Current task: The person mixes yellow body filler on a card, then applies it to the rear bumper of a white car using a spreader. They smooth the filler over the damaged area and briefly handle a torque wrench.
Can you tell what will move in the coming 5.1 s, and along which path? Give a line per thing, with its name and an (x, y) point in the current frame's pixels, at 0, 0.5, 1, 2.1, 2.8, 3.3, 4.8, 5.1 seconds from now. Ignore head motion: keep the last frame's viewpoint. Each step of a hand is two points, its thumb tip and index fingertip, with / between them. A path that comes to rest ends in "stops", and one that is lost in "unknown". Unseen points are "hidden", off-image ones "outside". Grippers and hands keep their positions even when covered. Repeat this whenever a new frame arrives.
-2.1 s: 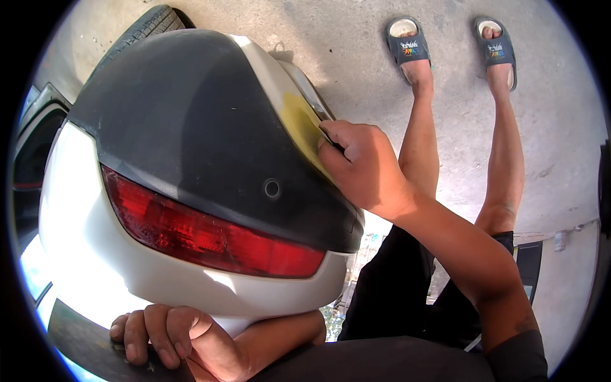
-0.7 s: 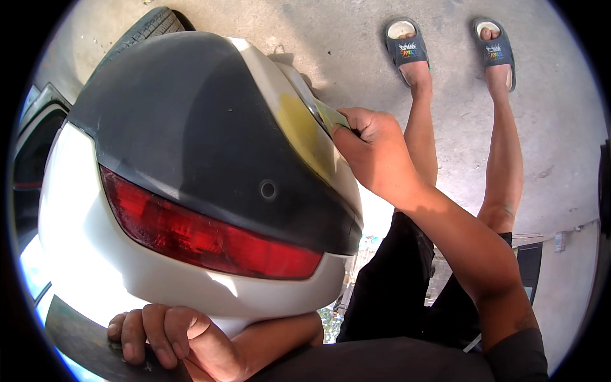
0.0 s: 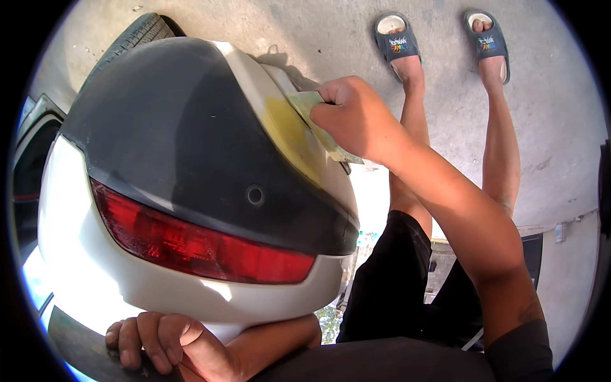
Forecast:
thin green-stained filler spreader: (317, 119) (323, 113) (324, 116) (307, 135) (312, 243) (338, 152) (324, 152) (294, 127)
mixing card with lump of yellow filler: (94, 351) (99, 350) (104, 358) (91, 350) (195, 303) (122, 294) (127, 305) (124, 308)
left hand: (127, 366)/(127, 369) (122, 357)/(124, 359) (120, 360)/(111, 342) (120, 371)/(108, 344) (200, 343)/(198, 321) (145, 354)/(127, 313) stops
right hand: (319, 111)/(329, 120) (333, 122)/(338, 130) (333, 133)/(335, 139) (324, 159)/(330, 160) (354, 292)/(341, 303) (346, 151)/(340, 152) (338, 172)/(331, 167) (308, 144)/(309, 144)

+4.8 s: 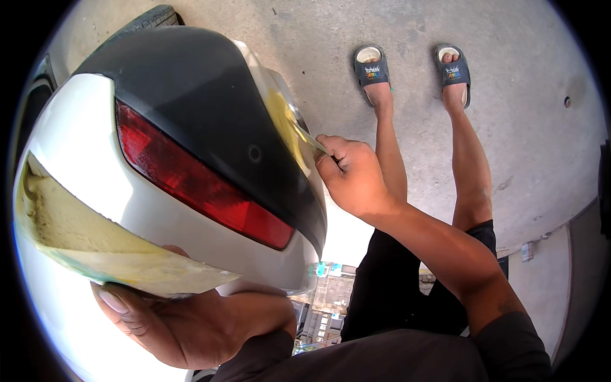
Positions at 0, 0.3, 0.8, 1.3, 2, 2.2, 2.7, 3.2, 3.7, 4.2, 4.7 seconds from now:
thin green-stained filler spreader: (308, 139) (286, 116) (282, 105) (292, 99) (306, 118) (296, 122) (305, 118) (309, 119) (312, 119) (310, 120) (314, 127)
mixing card with lump of yellow filler: (100, 244) (96, 247) (104, 252) (104, 258) (105, 260) (110, 260) (115, 265) (116, 274) (114, 266) (118, 265) (115, 271)
left hand: (102, 302)/(95, 251) (104, 305)/(93, 256) (103, 302)/(96, 256) (105, 296)/(105, 252) (105, 296)/(102, 257) (101, 296)/(101, 256) (105, 291)/(109, 246) (102, 286)/(104, 252) (118, 295)/(97, 256) (143, 290)/(99, 259) (130, 290)/(99, 250)
right hand: (319, 156)/(312, 153) (296, 131)/(295, 133) (295, 116)/(296, 121) (301, 112)/(303, 117) (291, 88)/(301, 94) (277, 89)/(289, 98) (291, 83)/(300, 93) (289, 84)/(297, 92) (295, 91)/(300, 96) (305, 101)/(314, 110) (315, 121)/(322, 134)

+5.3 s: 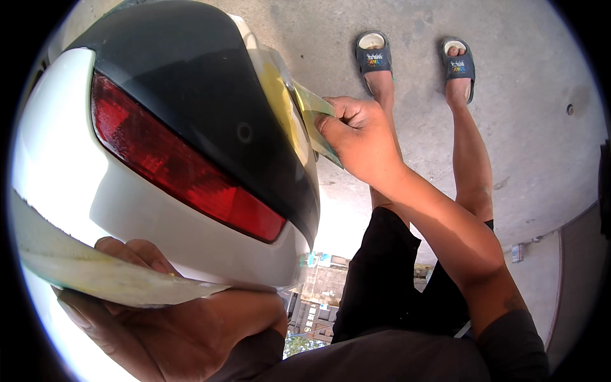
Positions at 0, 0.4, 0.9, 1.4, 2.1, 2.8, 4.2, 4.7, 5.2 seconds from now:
thin green-stained filler spreader: (315, 120) (297, 121) (296, 106) (298, 107) (301, 126) (306, 156) (321, 144) (364, 115) (401, 86)
mixing card with lump of yellow filler: (88, 266) (82, 266) (81, 270) (87, 278) (89, 281) (87, 281) (86, 268) (99, 233) (76, 181)
left hand: (96, 293)/(71, 235) (90, 296)/(68, 232) (90, 307)/(69, 232) (75, 297)/(80, 239) (82, 283)/(85, 237) (84, 291)/(88, 238) (61, 283)/(82, 234) (70, 291)/(64, 247) (84, 299)/(67, 243)
right hand: (317, 120)/(317, 131) (307, 141)/(306, 148) (303, 125)/(306, 134) (306, 124)/(306, 132) (311, 143)/(315, 150) (314, 169)/(316, 177) (327, 161)/(324, 162) (371, 112)/(362, 116) (405, 89)/(395, 91)

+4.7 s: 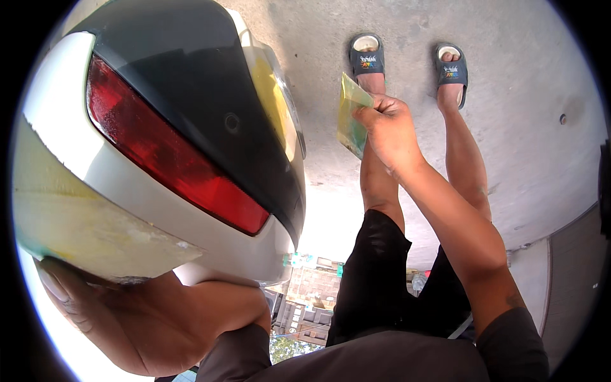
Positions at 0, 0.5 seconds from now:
thin green-stained filler spreader: (353, 115) (391, 87)
mixing card with lump of yellow filler: (86, 218) (67, 161)
left hand: (54, 272)/(52, 230) (66, 279)/(54, 223)
right hand: (360, 111)/(351, 115) (395, 90)/(384, 91)

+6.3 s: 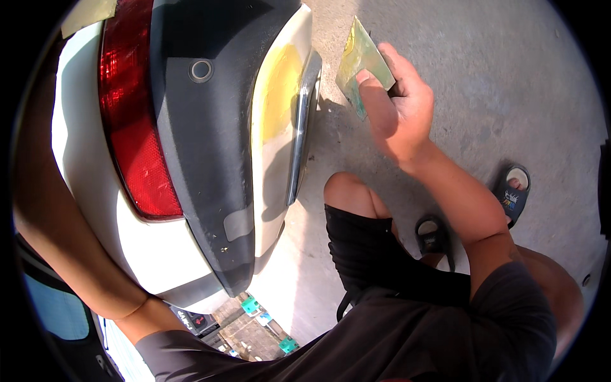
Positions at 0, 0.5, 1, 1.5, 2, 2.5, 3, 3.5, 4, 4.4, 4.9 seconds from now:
thin green-stained filler spreader: (362, 67) (319, 116) (344, 91) (356, 91) (393, 27) outside hidden hidden outside outside outside
mixing card with lump of yellow filler: hidden hidden hidden hidden hidden (117, 75) hidden hidden outside outside outside
right hand: (364, 77)/(358, 60) (326, 99)/(310, 93) (351, 78)/(337, 59) (373, 101)/(370, 104) (414, 19)/(404, 5) unknown

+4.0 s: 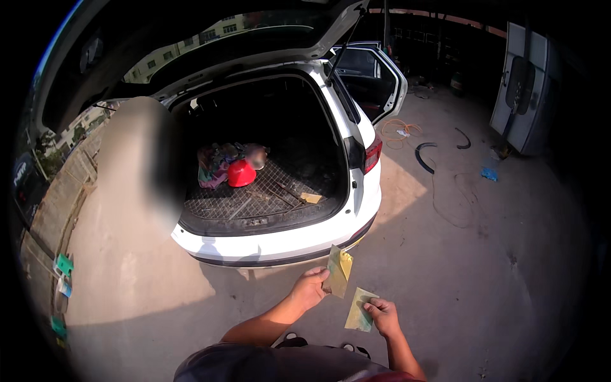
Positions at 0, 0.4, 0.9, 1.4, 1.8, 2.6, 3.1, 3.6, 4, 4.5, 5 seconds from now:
thin green-stained filler spreader: (361, 309) (308, 318) (321, 314) (354, 326) (379, 313) (379, 316) (371, 325) (341, 311) (374, 300) (496, 328) (457, 297)
mixing card with lump of yellow filler: (339, 270) (326, 288) (350, 285) (387, 297) (421, 289) (421, 283) (413, 277) (395, 253) (425, 228) (536, 238) (474, 219)
white car tailgate: (177, 43) (177, 43) (84, 53) (159, 4) (199, 31) (237, 167) (249, 168) (240, 167) (235, 164) (235, 165) (230, 160)
left hand: (327, 271)/(333, 270) (309, 291)/(312, 287) unknown
right hand: (366, 304)/(366, 308) (319, 311)/(315, 310) (334, 307)/(332, 304) (371, 317)/(367, 316) (402, 307)/(396, 305) (400, 307)/(393, 305) (389, 307)/(386, 317) (365, 289)/(362, 303) (400, 272)/(396, 296) (520, 286)/(501, 307) (471, 261)/(460, 277)

